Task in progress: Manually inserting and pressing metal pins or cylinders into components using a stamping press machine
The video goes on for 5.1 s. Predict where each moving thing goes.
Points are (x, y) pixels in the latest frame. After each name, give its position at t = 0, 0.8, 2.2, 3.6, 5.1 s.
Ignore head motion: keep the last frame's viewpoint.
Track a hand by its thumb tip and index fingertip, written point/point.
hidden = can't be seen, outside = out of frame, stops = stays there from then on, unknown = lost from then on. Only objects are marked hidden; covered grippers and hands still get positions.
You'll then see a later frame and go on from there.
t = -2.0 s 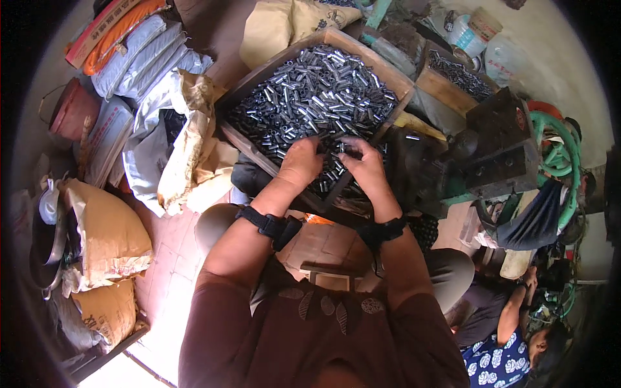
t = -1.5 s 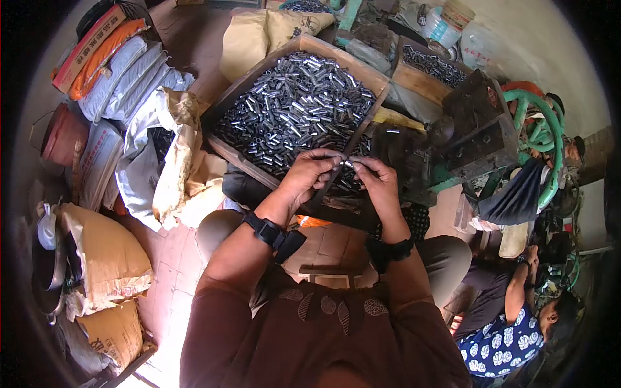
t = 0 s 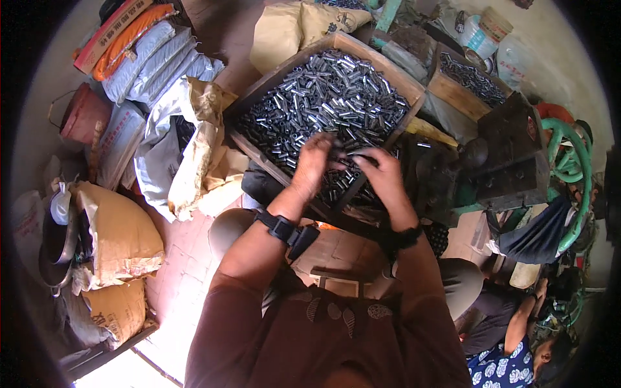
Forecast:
small metal cylinder part: (349, 156) (353, 156) (422, 211) (406, 161) hidden
left hand: (333, 140)/(337, 141) (346, 158)/(341, 149) (420, 210)/(418, 205) (408, 157)/(405, 146) (314, 167)/(316, 164)
right hand: (357, 161)/(358, 153) (358, 161)/(361, 157) (499, 255)/(510, 249) (568, 215)/(566, 212) (332, 150)/(329, 146)

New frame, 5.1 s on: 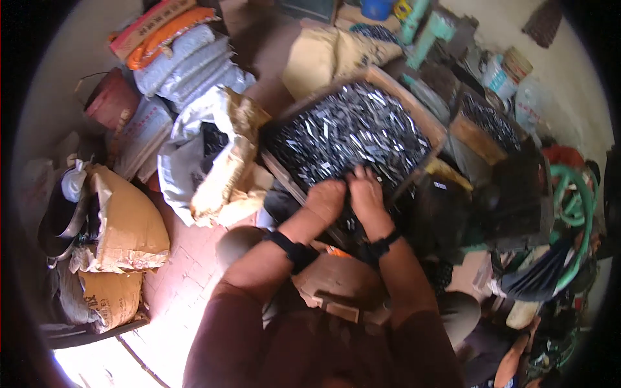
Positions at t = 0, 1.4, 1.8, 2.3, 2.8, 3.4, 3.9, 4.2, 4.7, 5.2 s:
small metal cylinder part: hidden (390, 206) (391, 210) (395, 218) (395, 208) hidden hidden hidden hidden hidden
small metal cylinder part: hidden hidden hidden hidden hidden hidden (379, 188) (394, 209) (443, 266) (450, 274)
left hand: (336, 196)/(337, 194) (382, 202)/(383, 199) (383, 206)/(385, 202) (388, 215)/(390, 212) (391, 211)/(397, 212) (342, 183)/(343, 180) (342, 187)/(344, 185) (348, 186)/(344, 180) (431, 260)/(432, 255) (443, 274)/(444, 269)
right hand: (354, 182)/(352, 178) (402, 210)/(400, 208) (402, 213)/(401, 210) (403, 222)/(401, 218) (398, 215)/(399, 193) (366, 187)/(365, 185) (375, 192)/(381, 182) (395, 211)/(394, 206) (453, 264)/(446, 265) (459, 273)/(453, 272)

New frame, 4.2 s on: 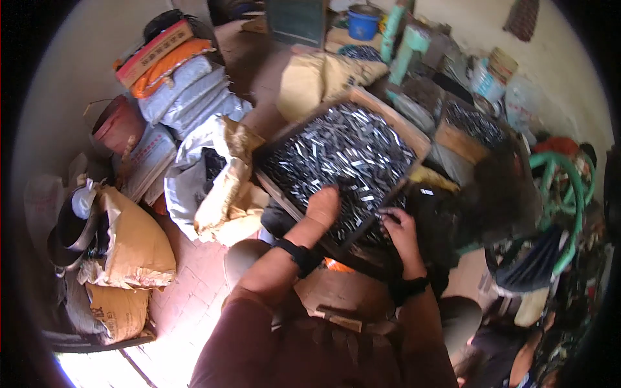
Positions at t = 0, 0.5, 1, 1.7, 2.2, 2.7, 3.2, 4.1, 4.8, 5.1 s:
small metal cylinder part: (381, 215) (434, 265) (443, 273) (436, 272) (434, 279) (431, 237) (426, 204) stops
left hand: (338, 199)/(333, 193) (421, 261)/(422, 255) (435, 273)/(436, 268) (429, 266)/(431, 267) (431, 278)/(430, 273) (424, 217)/(418, 217) (422, 201)/(421, 202) (423, 207)/(422, 206) (426, 208)/(426, 203) (428, 209)/(429, 202)
right hand: (382, 217)/(381, 213) (444, 262)/(438, 264) (452, 271)/(447, 271) (446, 271)/(441, 273) (441, 272)/(436, 274) (536, 301)/(547, 296) (541, 272)/(545, 263) (569, 243)/(565, 239) (571, 240)/(565, 237) (534, 283)/(542, 279)

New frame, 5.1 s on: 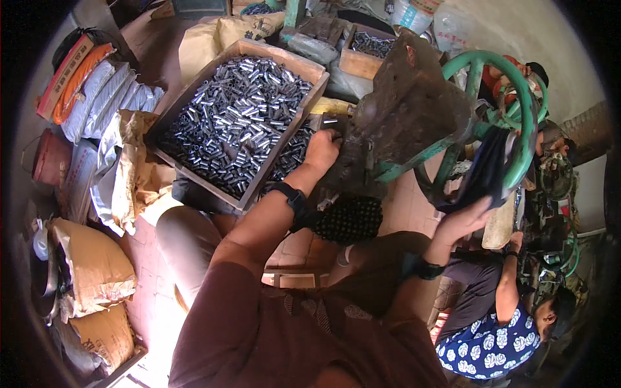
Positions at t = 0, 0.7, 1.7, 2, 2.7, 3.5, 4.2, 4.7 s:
small metal cylinder part: hidden hidden hidden hidden (268, 153) (264, 153) (272, 156) (279, 165)
left hand: (339, 141)/(339, 134) (329, 138)/(330, 136) (243, 164)/(245, 158) (247, 161)/(251, 157) (246, 158)/(242, 153) (260, 164)/(265, 156) (260, 158)/(260, 154) (266, 168)/(269, 157)
right hand: (485, 202)/(497, 197) (527, 134)/(521, 141) (286, 146)/(284, 137) (273, 149)/(272, 143) (269, 155)/(269, 146) (272, 143)/(274, 155) (282, 145)/(282, 159) (286, 153)/(285, 166)

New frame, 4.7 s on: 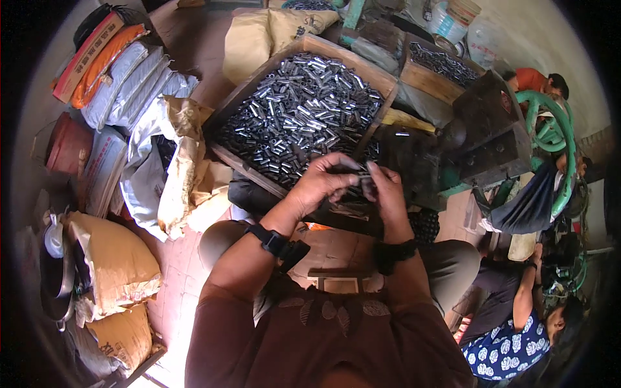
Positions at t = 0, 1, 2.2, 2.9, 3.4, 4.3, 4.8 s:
small metal cylinder part: hidden hidden hidden (337, 147) (410, 206) (435, 227) (402, 153)
left hand: (355, 179)/(356, 167) (309, 154)/(307, 148) (313, 161)/(303, 150) (321, 160)/(319, 156) (400, 211)/(401, 205) (429, 225)/(427, 221) (395, 154)/(395, 152)
right hand: (370, 164)/(366, 176) (331, 149)/(335, 146) (330, 151)/(334, 142) (337, 152)/(337, 145) (420, 204)/(416, 201) (451, 229)/(448, 224) (519, 203)/(524, 199)

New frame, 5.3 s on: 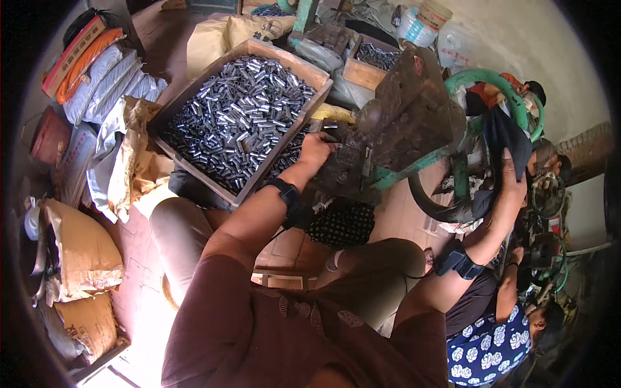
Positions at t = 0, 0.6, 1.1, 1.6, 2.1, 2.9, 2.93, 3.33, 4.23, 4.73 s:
small metal cylinder part: hidden hidden hidden hidden hidden (278, 159) (277, 158) (272, 155) (278, 165) (286, 177)
left hand: (336, 145)/(335, 142) (318, 141)/(317, 128) (337, 146)/(338, 143) (261, 147)/(267, 135) (236, 158)/(240, 146) (237, 155)/(236, 151) (238, 155)/(236, 150) (260, 155)/(259, 153) (268, 164)/(270, 161) (277, 180)/(285, 177)
right hand: (508, 154)/(506, 151) (507, 158)/(510, 158) (478, 184)/(490, 185) (472, 192)/(492, 192) (274, 146)/(272, 142) (284, 154)/(284, 154) (284, 154)/(283, 155) (282, 156)/(282, 153) (289, 165)/(289, 165) (287, 179)/(290, 156)

